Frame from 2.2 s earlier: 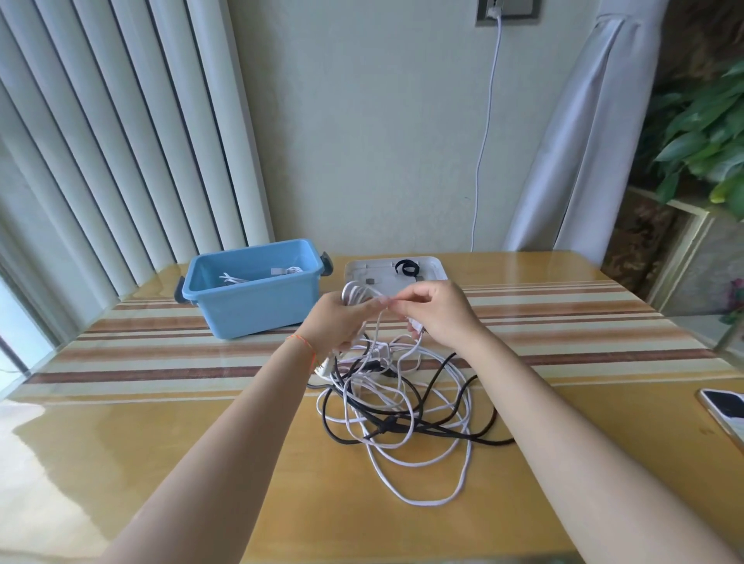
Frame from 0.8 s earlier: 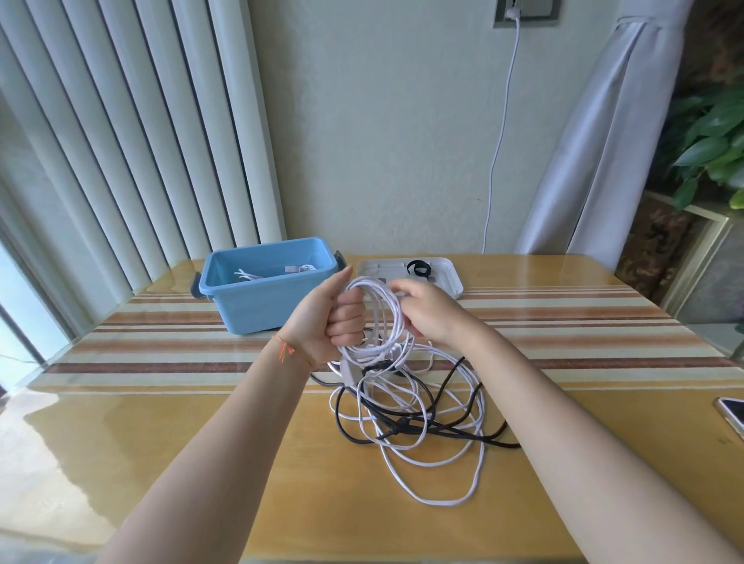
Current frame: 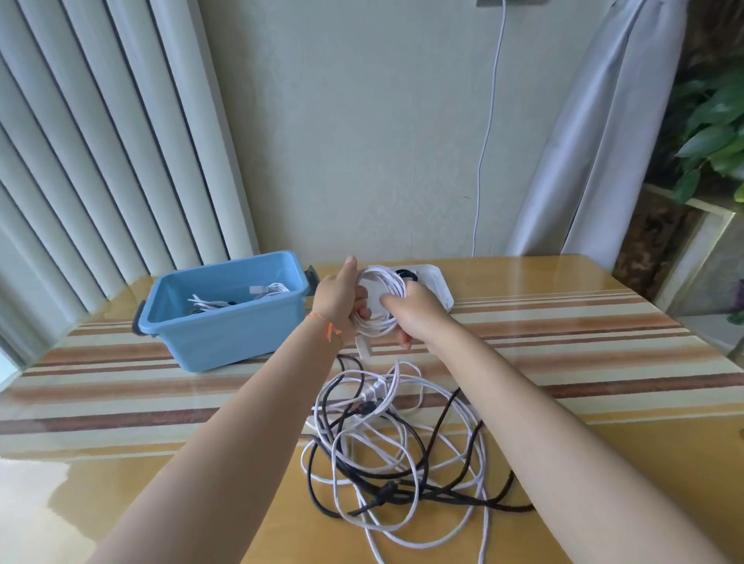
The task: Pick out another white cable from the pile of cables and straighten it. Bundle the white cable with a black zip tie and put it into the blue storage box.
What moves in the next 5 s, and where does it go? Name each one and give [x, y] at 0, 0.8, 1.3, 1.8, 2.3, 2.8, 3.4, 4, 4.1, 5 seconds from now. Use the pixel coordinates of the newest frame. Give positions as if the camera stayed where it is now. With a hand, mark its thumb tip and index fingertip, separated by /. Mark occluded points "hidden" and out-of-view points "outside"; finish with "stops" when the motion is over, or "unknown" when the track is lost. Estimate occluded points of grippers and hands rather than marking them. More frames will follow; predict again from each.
coiled white power cable: [377, 301] [374, 315] [374, 314] [376, 315] [370, 317] [369, 316] [371, 318] [373, 318] [372, 328] [394, 345]
black cable tie strap: [407, 276] [401, 279] [398, 285] [396, 281] [397, 287] [390, 293] [407, 309] [398, 298] [388, 305] [401, 288]
rolled black cable tie: hidden [401, 280] [401, 284] [394, 275] [394, 282] [382, 285] hidden hidden hidden hidden
left hand: [358, 265]/[364, 282] [365, 287]/[366, 294] [366, 288]/[366, 293] [382, 285]/[385, 287] [373, 288]/[375, 291] [378, 288]/[377, 290] [364, 288]/[363, 293] [370, 281]/[367, 282] [370, 283]/[367, 285] [396, 294]/[394, 299]
right hand: [384, 297]/[387, 300] [409, 288]/[404, 282] [394, 288]/[393, 284] [398, 280]/[395, 274] [402, 282]/[400, 283] [388, 275]/[387, 277] [415, 300]/[417, 309] [403, 283]/[400, 293] [391, 296]/[393, 303] [416, 309]/[417, 303]

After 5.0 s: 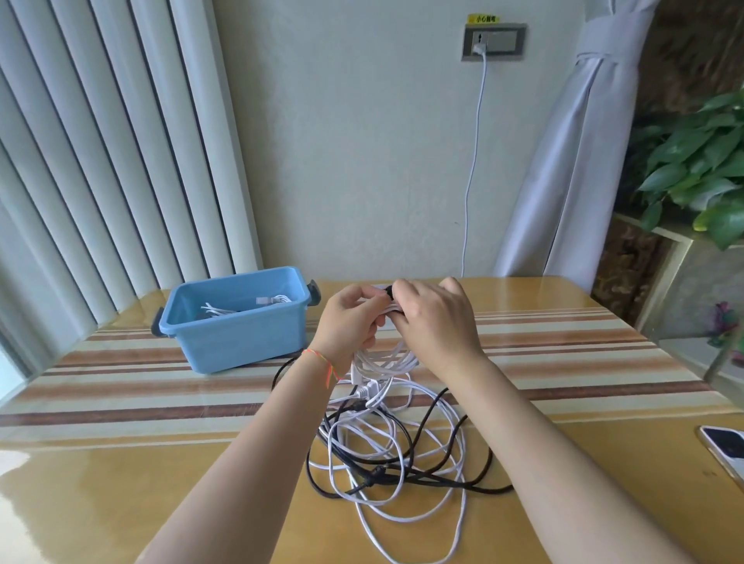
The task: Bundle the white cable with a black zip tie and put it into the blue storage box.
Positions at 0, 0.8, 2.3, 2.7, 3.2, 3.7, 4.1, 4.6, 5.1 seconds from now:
black cable tie strap: [391, 295] [383, 312] [378, 299] [383, 305] [386, 311] [388, 318] [388, 308] [382, 308] [374, 308]
left hand: [386, 300]/[384, 304] [371, 308]/[367, 310] [370, 305]/[365, 308] [368, 313]/[367, 304] [384, 311]/[381, 305] [384, 310]/[384, 303] [384, 313]/[387, 305] [385, 309]/[383, 316] [370, 298]/[366, 308]
right hand: [403, 314]/[404, 307] [381, 315]/[386, 308] [380, 293]/[382, 292] [379, 304]/[383, 301] [385, 308]/[386, 303] [387, 302]/[382, 325] [382, 296]/[375, 315] [381, 297]/[383, 325] [378, 293]/[377, 316]

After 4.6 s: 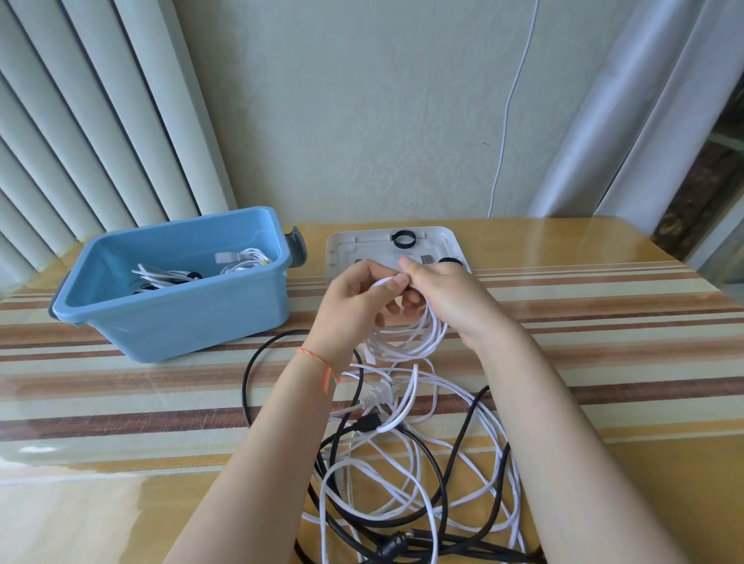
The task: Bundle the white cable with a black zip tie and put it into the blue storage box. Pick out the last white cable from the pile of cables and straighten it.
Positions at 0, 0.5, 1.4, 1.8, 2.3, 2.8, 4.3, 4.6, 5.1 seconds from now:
coiled white power cable: [406, 321] [401, 330] [138, 211] [65, 214] [86, 251] [101, 213] hidden hidden [117, 293]
black cable tie strap: [398, 278] [387, 280] [227, 170] [191, 183] [151, 197] [181, 193] hidden hidden hidden
long loose white power cable: [402, 461] [402, 461] [402, 461] [402, 461] [402, 461] [402, 461] [402, 461] [402, 461] [404, 480]
left hand: [403, 278]/[400, 289] [380, 262]/[375, 278] [107, 208]/[130, 211] [1, 179]/[39, 177] [194, 253]/[159, 179] [166, 255]/[141, 179] [148, 279]/[168, 282] [160, 253]/[168, 241] [391, 434]/[375, 383]
right hand: [398, 260]/[400, 302] [394, 258]/[391, 291] [231, 174]/[233, 171] [155, 229]/[167, 221] [148, 202]/[153, 194] [186, 201]/[190, 193] [198, 274]/[208, 278] [206, 241]/[210, 254] [370, 364]/[374, 369]

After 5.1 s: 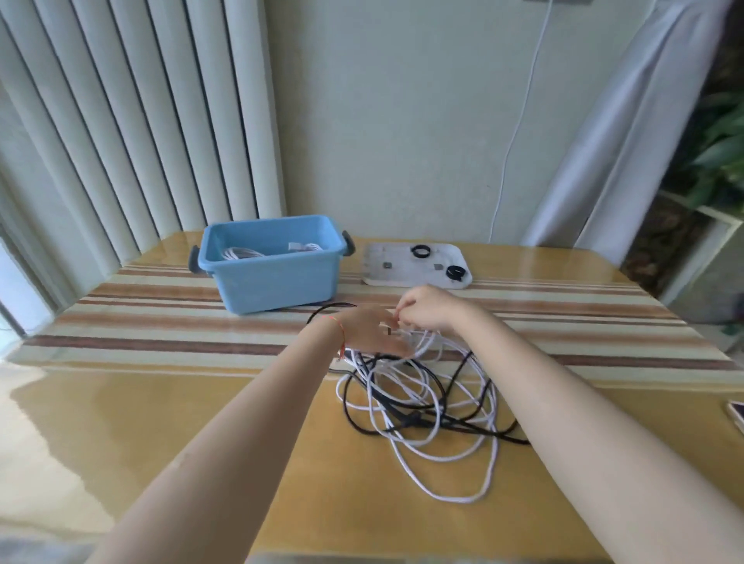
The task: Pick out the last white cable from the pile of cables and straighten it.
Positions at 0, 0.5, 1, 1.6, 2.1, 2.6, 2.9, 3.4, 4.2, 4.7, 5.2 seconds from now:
long loose white power cable: [418, 395] [415, 387] [409, 398] [415, 399] [400, 398] [407, 384] [413, 388] [422, 379] [411, 391] [408, 389] [411, 356]
black power cable: [416, 412] [404, 408] [403, 408] [398, 410] [408, 416] [398, 408] [395, 405] [386, 382] [404, 395] stops
left hand: [414, 352]/[402, 331] [376, 342]/[360, 338] [355, 344]/[354, 349] [362, 321]/[359, 329] [354, 355]/[340, 354] [362, 293]/[380, 274] [350, 282]/[344, 292] [302, 274]/[300, 288] [376, 327]/[354, 346] [372, 319]/[368, 323] [371, 282]/[375, 280]
right hand: [401, 314]/[401, 323] [446, 307]/[440, 317] [395, 353]/[387, 350] [384, 364]/[387, 363] [392, 337]/[405, 340] [385, 307]/[379, 313] [405, 289]/[397, 298] [473, 297]/[473, 287] [400, 321]/[380, 318] [411, 310]/[410, 311] [440, 254]/[437, 250]

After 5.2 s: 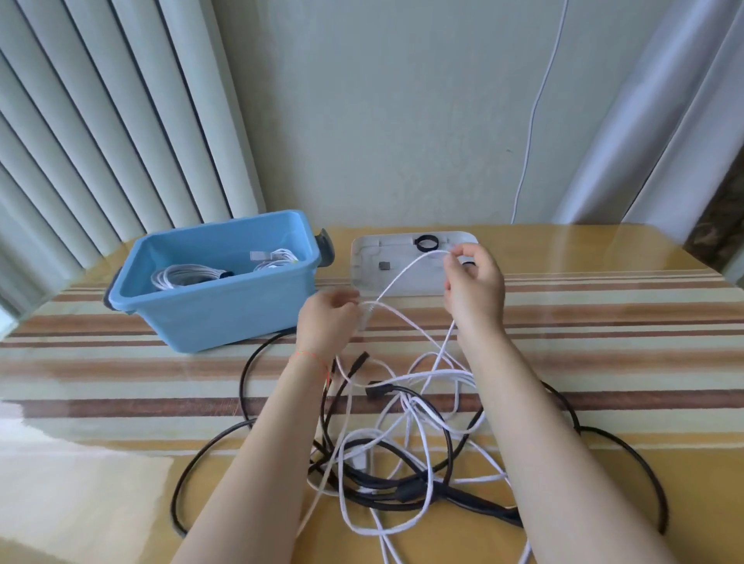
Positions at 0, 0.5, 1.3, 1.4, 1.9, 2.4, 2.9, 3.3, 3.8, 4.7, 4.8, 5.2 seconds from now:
long loose white power cable: [416, 395] [422, 405] [445, 438] [449, 449] [455, 552] [449, 457] [433, 486] [418, 493] [414, 477] [465, 458] [467, 465] [460, 454]
left hand: [357, 301]/[363, 297] [363, 272]/[354, 297] [274, 212]/[301, 222] [276, 214]/[306, 223] [330, 327]/[292, 410] [181, 322]/[155, 389] [282, 319]/[291, 358] [328, 353]/[319, 387] [260, 292]/[222, 355] [242, 299]/[231, 360] [244, 323]/[211, 368] [226, 330]/[191, 371]
right hand: [450, 258]/[445, 254] [427, 273]/[453, 288] [450, 226]/[437, 238] [438, 245]/[439, 239] [294, 316]/[357, 343] [421, 334]/[440, 336] [360, 390]/[346, 392] [298, 417]/[330, 380] [358, 413]/[367, 413] [449, 306]/[460, 325] [455, 292]/[500, 311] [428, 340]/[432, 353]

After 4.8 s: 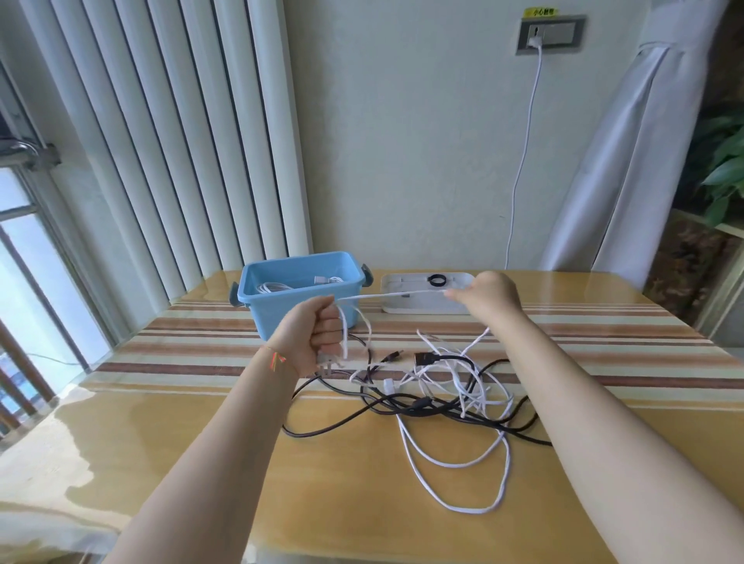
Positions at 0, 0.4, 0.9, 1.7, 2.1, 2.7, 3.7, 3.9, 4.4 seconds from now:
long loose white power cable: [456, 384] [452, 379] [427, 392] [443, 401] [441, 378] [417, 324] [414, 363] [407, 373] [414, 373]
black power cable: [418, 401] [418, 401] [418, 401] [424, 398] [423, 388] [406, 366] [397, 392] [407, 386] [415, 378]
left hand: [331, 300]/[319, 317] [320, 304]/[307, 319] [360, 308]/[358, 333] [403, 301]/[387, 323] [350, 232]/[350, 260] [391, 291]/[393, 310] [359, 300]/[377, 329] [374, 324]/[378, 345] [339, 336]/[335, 340]
right hand: [449, 291]/[474, 298] [434, 320]/[436, 322] [369, 337]/[361, 334] [412, 362]/[408, 366] [410, 319]/[405, 322] [426, 252]/[424, 252] [398, 311]/[430, 306] [428, 351]/[440, 322] [423, 315]/[413, 318]

